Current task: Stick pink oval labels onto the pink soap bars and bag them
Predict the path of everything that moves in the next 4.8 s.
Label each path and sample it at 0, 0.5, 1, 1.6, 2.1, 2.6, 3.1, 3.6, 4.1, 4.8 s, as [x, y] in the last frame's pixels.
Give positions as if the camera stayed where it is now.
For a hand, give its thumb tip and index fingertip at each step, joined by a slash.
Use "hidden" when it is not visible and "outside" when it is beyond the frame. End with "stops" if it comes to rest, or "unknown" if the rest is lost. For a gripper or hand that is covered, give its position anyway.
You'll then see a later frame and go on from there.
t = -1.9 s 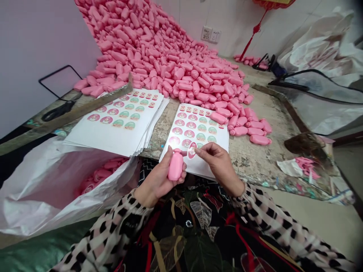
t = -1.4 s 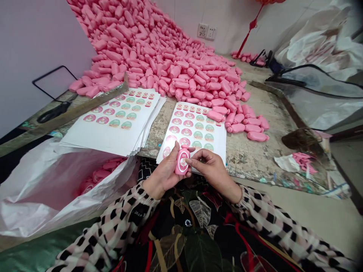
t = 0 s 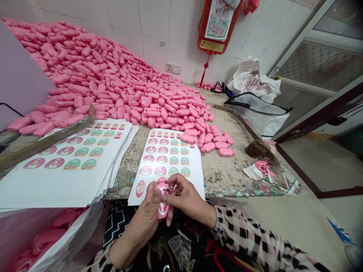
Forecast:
pink soap bar: [162, 200] [129, 206] hidden hidden hidden hidden hidden hidden hidden hidden
pink soap bar: [226, 152] [226, 152] [223, 153] [148, 221] [150, 214] [151, 215] [151, 214] hidden hidden [142, 204]
pink oval label: [163, 205] [127, 204] hidden hidden hidden hidden hidden hidden hidden hidden
pink oval label: hidden [154, 188] [154, 188] [154, 188] [154, 188] [154, 188] [154, 188] [153, 189] [156, 180] [144, 199]
small thin metal blade: [172, 192] [194, 164] [186, 177] [172, 200] [160, 181] [160, 182] [159, 187] hidden hidden hidden
left hand: [160, 188]/[167, 185] [142, 204]/[134, 190] unknown
right hand: [162, 200]/[168, 186] [195, 167]/[193, 161] [229, 158]/[227, 154] [170, 201]/[156, 193] [162, 182]/[163, 182] [162, 183]/[164, 183] [162, 186]/[162, 188] [157, 186]/[162, 188] [158, 180]/[164, 181] [150, 195]/[158, 196]

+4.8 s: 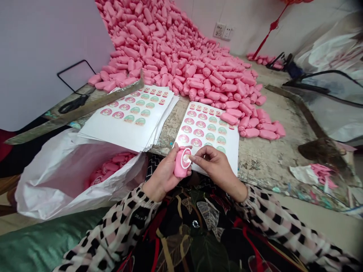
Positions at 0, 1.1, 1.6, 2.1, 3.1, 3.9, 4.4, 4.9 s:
pink soap bar: [182, 162] [185, 164] [166, 165] hidden hidden hidden hidden hidden
pink soap bar: [229, 119] [229, 119] [229, 119] [228, 119] [171, 167] hidden hidden hidden
pink oval label: [186, 159] [186, 165] [166, 162] hidden hidden hidden hidden hidden
small thin metal blade: hidden [200, 157] [209, 149] [201, 149] [187, 148] [185, 151] hidden hidden
left hand: [179, 144]/[191, 148] [183, 144]/[195, 149] [181, 164]/[174, 149] [123, 152]/[118, 137] [176, 170]/[178, 154] [175, 171]/[184, 158] stops
right hand: [193, 156]/[198, 160] [191, 162]/[195, 157] [203, 150]/[204, 149] [234, 127]/[232, 121] [188, 148]/[188, 149] [186, 151]/[186, 153] [182, 150]/[186, 153] [180, 147]/[186, 147]

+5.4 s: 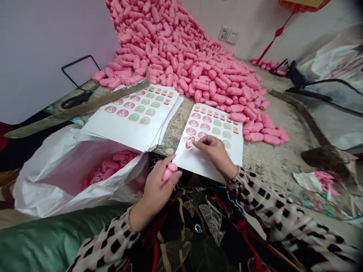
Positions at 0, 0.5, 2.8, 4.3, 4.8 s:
pink soap bar: [169, 172] [179, 162] [119, 162] hidden hidden
pink soap bar: [238, 117] [238, 117] [237, 115] [257, 154] [257, 154]
pink oval label: [190, 143] [181, 162] [120, 162] hidden hidden
white sticker sheet: [211, 138] [211, 138] [211, 138] [197, 139] [144, 123]
left hand: [178, 169]/[178, 156] [177, 143]/[190, 148] unknown
right hand: [194, 143]/[198, 147] [186, 161]/[191, 162] [244, 124]/[240, 115] [221, 164]/[222, 169] [173, 141]/[176, 144]

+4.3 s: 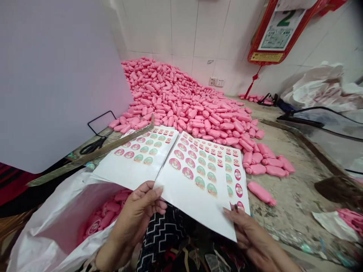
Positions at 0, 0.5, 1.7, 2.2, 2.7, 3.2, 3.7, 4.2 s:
pink soap bar: [260, 193] [260, 193] [260, 189] [234, 224] [239, 176] [238, 170] stops
white sticker sheet: [196, 178] [147, 163] hidden [140, 153] stops
left hand: [163, 190]/[159, 189] [114, 190]/[111, 180] unknown
right hand: [223, 208]/[226, 213] [173, 183]/[177, 185] [268, 201]/[263, 189] [253, 223]/[233, 213] [248, 171]/[246, 172] stops

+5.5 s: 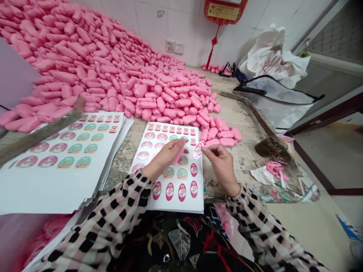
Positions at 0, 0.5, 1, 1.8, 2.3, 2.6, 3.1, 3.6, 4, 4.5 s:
pink soap bar: [179, 154] [178, 160] [179, 163] [85, 209] hidden hidden hidden hidden hidden hidden
pink soap bar: [213, 143] [213, 143] [213, 143] [209, 145] [206, 152] [175, 191] [188, 189] [190, 190] [190, 189] hidden
pink oval label: [199, 150] [179, 160] [180, 164] [83, 210] hidden hidden hidden hidden hidden hidden
small thin metal blade: hidden hidden hidden hidden [216, 160] [210, 162] [201, 166] [202, 167] hidden hidden
left hand: [186, 141]/[189, 141] [174, 138]/[189, 144] [177, 141]/[191, 147] [106, 221]/[105, 180] unknown
right hand: [204, 148]/[206, 151] [186, 156]/[189, 159] [185, 161]/[189, 160] [215, 151]/[209, 144] [207, 163]/[205, 155] [185, 196]/[181, 190] [203, 167]/[203, 168] [202, 169]/[201, 170] [199, 168]/[202, 170] [200, 167]/[202, 171]

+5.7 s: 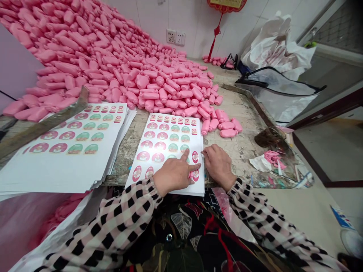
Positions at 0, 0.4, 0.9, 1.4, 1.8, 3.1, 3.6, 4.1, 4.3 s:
pink soap bar: [205, 127] [205, 127] [205, 127] [205, 127] [205, 127] [205, 127] [204, 126] [188, 169] [178, 194]
pink oval label: [195, 157] [195, 157] [196, 155] [187, 157] [176, 168] [179, 170] hidden hidden hidden
left hand: [193, 181]/[200, 166] [193, 182]/[200, 165] [193, 182]/[201, 165] [175, 146]/[187, 151] [172, 144]/[189, 150] [190, 165]/[187, 155] unknown
right hand: [204, 153]/[203, 155] [200, 152]/[201, 154] [199, 151]/[202, 152] [193, 153]/[195, 155] [178, 163]/[184, 165] [184, 157]/[184, 163] [208, 135]/[202, 130] [193, 159]/[193, 157] [189, 184]/[186, 177]

